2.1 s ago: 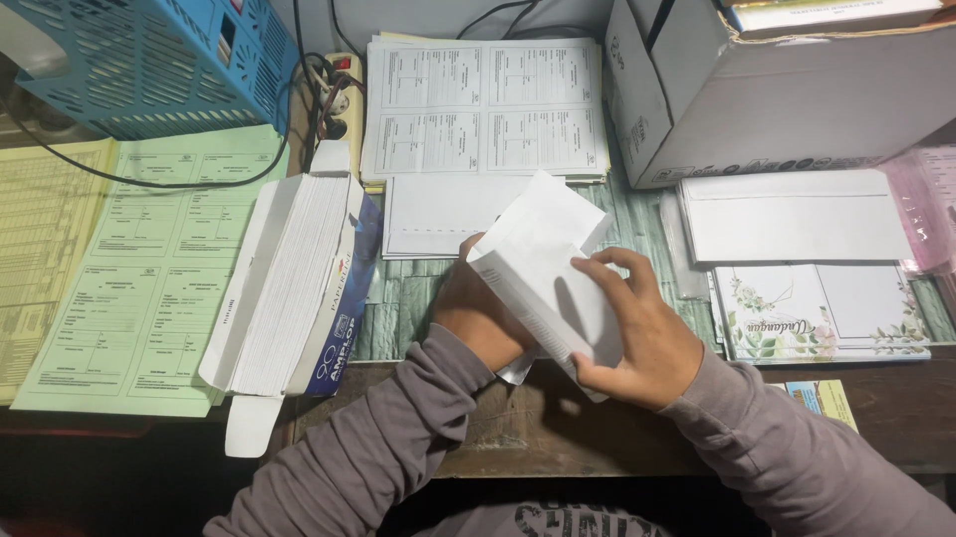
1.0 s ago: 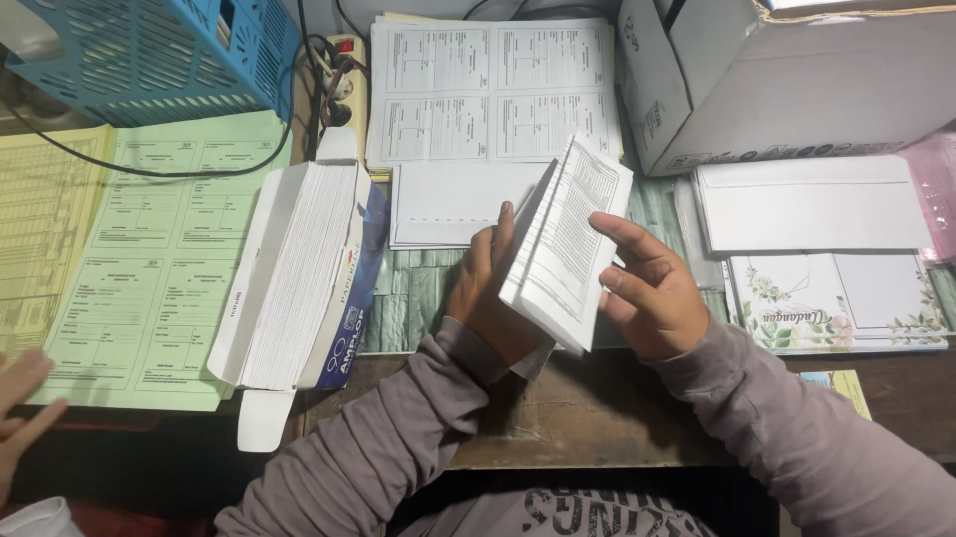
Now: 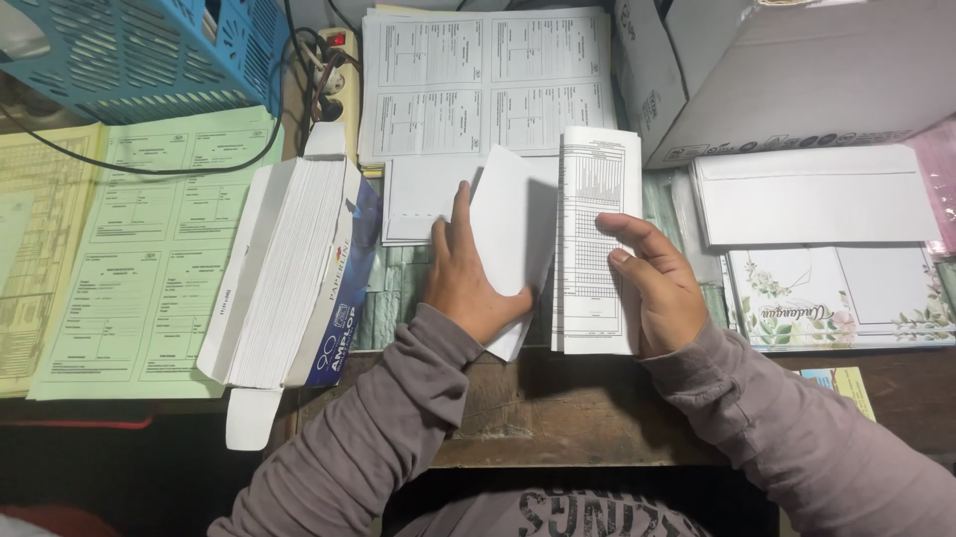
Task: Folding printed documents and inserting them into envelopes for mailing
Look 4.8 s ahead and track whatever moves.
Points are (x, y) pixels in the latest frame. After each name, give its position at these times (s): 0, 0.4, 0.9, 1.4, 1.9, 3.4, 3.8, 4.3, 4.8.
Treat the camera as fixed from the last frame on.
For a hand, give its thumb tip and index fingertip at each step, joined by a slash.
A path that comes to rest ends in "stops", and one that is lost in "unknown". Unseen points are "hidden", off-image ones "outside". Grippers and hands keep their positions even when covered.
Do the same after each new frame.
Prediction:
folded white document with printed tables: (597, 242) (597, 253) (590, 387) (588, 360) (581, 374) (617, 228) (603, 227) (593, 237) (598, 243)
white envelope with patterned lining: (517, 246) (520, 234) (530, 232) (549, 234) (565, 231) (511, 221) (510, 217) stops
left hand: (527, 296)/(462, 183) (525, 290)/(463, 180) (527, 288)/(465, 181) (528, 290)/(480, 186) (537, 306)/(510, 193) (518, 270)/(447, 176) (525, 271)/(448, 178) stops
right hand: (616, 255)/(607, 220) (629, 265)/(618, 228) (610, 320)/(574, 255) (599, 303)/(571, 272) (595, 321)/(552, 280) (633, 254)/(634, 217) (587, 271)/(599, 212) (588, 273)/(595, 213) (609, 269)/(603, 226)

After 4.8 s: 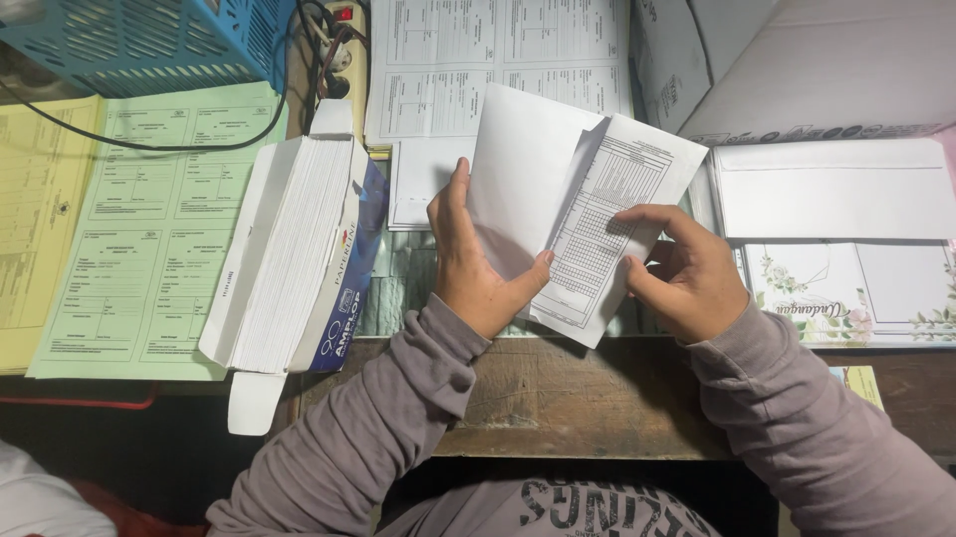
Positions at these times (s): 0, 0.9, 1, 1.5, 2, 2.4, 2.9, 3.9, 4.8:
white envelope with patterned lining: (527, 194) (541, 199) (549, 203) (592, 226) (585, 241) (569, 232) (560, 233) (480, 184) (494, 181)
left hand: (545, 259)/(462, 161) (569, 273)/(473, 161) (573, 277)/(478, 164) (563, 272)/(513, 179) (563, 272)/(554, 221) (556, 258)/(552, 233) (544, 253)/(543, 226) (453, 216)/(464, 210) (486, 237)/(513, 185)
right hand: (626, 257)/(621, 213) (619, 260)/(616, 222) (618, 262)/(616, 223) (619, 263)/(620, 218) (609, 261)/(632, 190) (609, 249)/(614, 229) (673, 207)/(592, 240) (639, 244)/(565, 220) (603, 144)/(578, 115)

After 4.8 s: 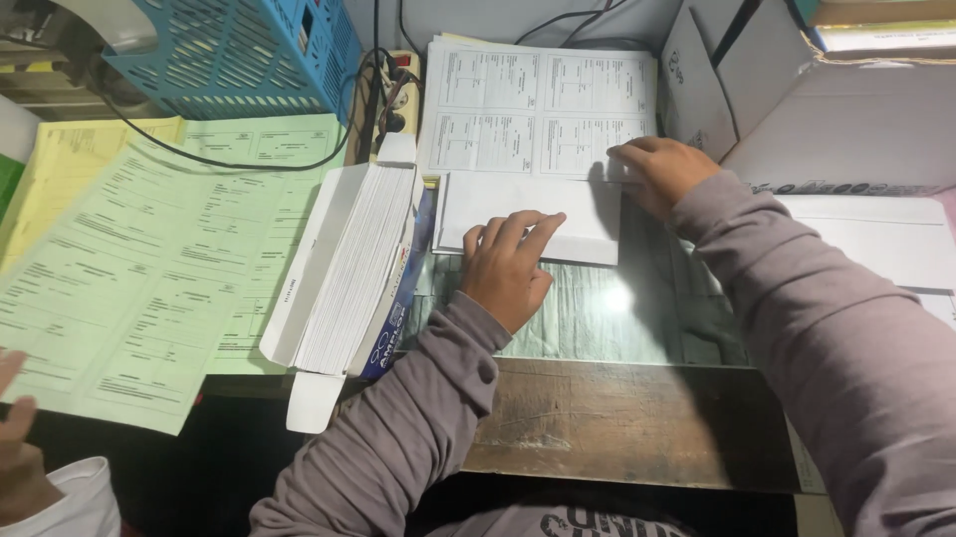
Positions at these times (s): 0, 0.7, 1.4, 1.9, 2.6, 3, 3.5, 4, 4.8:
white sheet with four printed forms: (539, 113) (540, 101) (621, 229) (661, 311) (591, 348) (610, 366) (606, 360) (604, 359) (564, 359)
left hand: (530, 265)/(560, 219) (528, 274)/(568, 230) (522, 285)/(544, 251) (489, 240)/(470, 198) (536, 318)/(525, 241) (522, 373)/(537, 303) (593, 400)/(608, 337) (590, 399)/(604, 337) (577, 343)/(579, 307)
right hand: (636, 188)/(615, 161) (639, 140)/(624, 128) (763, 328)/(751, 286) (909, 247)/(919, 220) (695, 299)/(714, 207) (685, 312)/(705, 217) (693, 293)/(707, 215) (702, 279)/(713, 255) (641, 349)/(628, 334)

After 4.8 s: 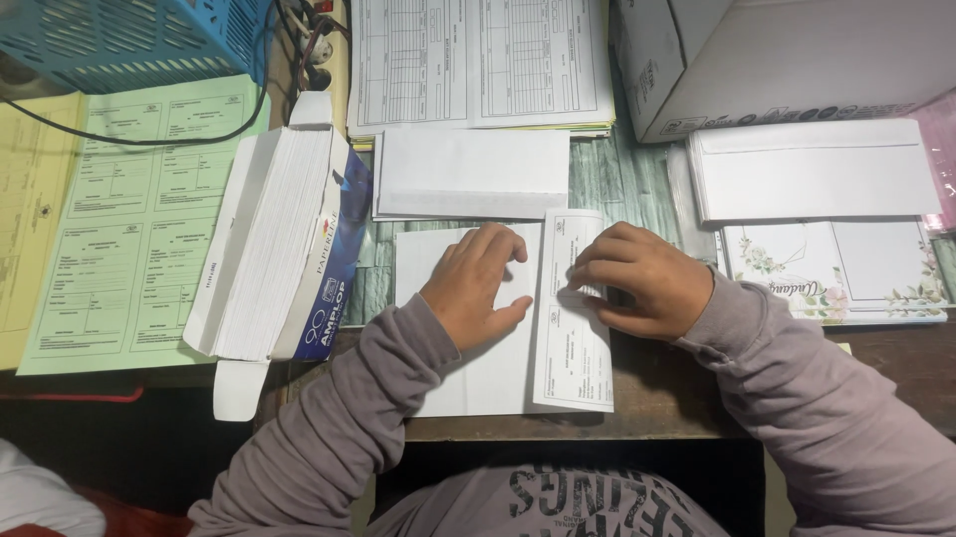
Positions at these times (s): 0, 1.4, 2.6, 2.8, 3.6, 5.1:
white sheet with four printed forms: (515, 318) (516, 319) (513, 315) (514, 315) (559, 273) (552, 263)
left hand: (524, 300)/(523, 263) (555, 354)/(541, 246) (557, 360)/(545, 237) (557, 360)/(546, 237) (488, 274)/(466, 182) (537, 326)/(533, 246)
right hand: (589, 302)/(575, 288) (604, 353)/(584, 257) (600, 360)/(609, 300) (595, 266)/(625, 180) (658, 241)/(641, 223) (646, 313)/(632, 289)

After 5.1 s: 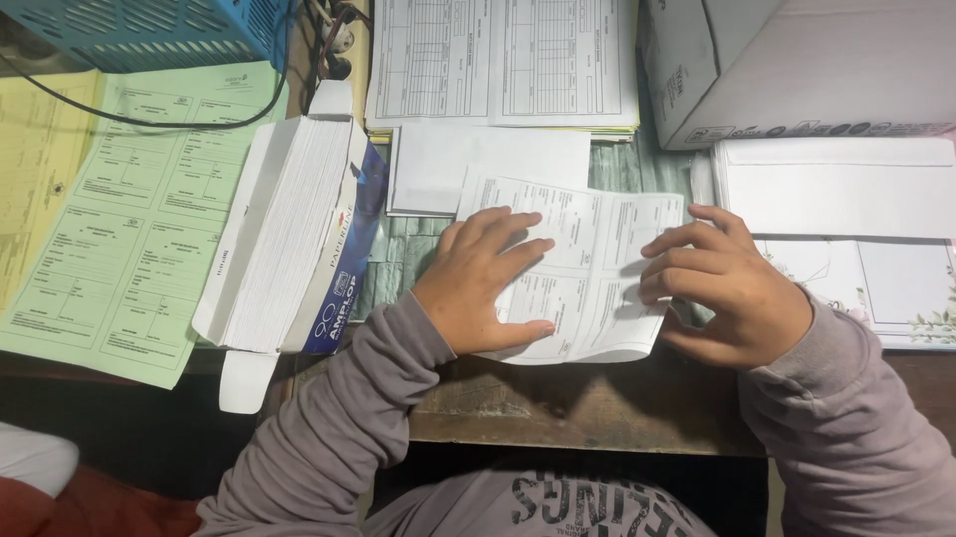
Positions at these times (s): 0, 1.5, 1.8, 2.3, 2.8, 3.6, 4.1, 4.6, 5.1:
white sheet with four printed forms: (568, 272) (553, 342) (555, 341) (550, 340) (557, 341) (571, 321) (541, 317) (554, 336) (538, 333)
left hand: (549, 335)/(548, 253) (524, 302)/(545, 213) (551, 377)/(561, 266) (570, 407)/(566, 253) (571, 414)/(572, 242) (488, 229)/(502, 203) (515, 290)/(517, 265) (529, 285)/(545, 282) (527, 283)/(501, 276)
right hand: (661, 328)/(649, 303) (602, 325)/(566, 303) (604, 330)/(577, 294) (601, 307)/(595, 233) (595, 334)/(612, 209) (646, 359)/(611, 354) (605, 365)/(581, 320) (598, 341)/(577, 308) (568, 353)/(559, 291)

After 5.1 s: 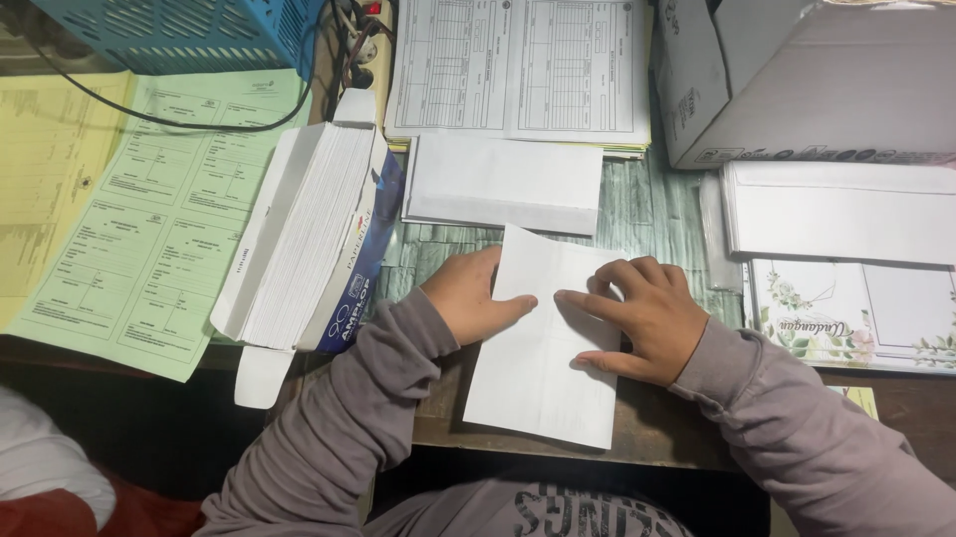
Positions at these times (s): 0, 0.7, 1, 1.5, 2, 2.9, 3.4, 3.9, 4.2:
white sheet with four printed forms: (548, 340) (579, 337) stops
left hand: (540, 290)/(513, 283) (568, 323)/(580, 301) (558, 322)/(575, 301) (561, 383)/(576, 269) (543, 438)/(588, 269) (537, 433)/(590, 272) stops
right hand: (576, 362)/(568, 300) (609, 302)/(604, 283) (634, 278)/(646, 262) (600, 315)/(593, 275) (597, 353)/(596, 254) (618, 327)/(609, 254) stops

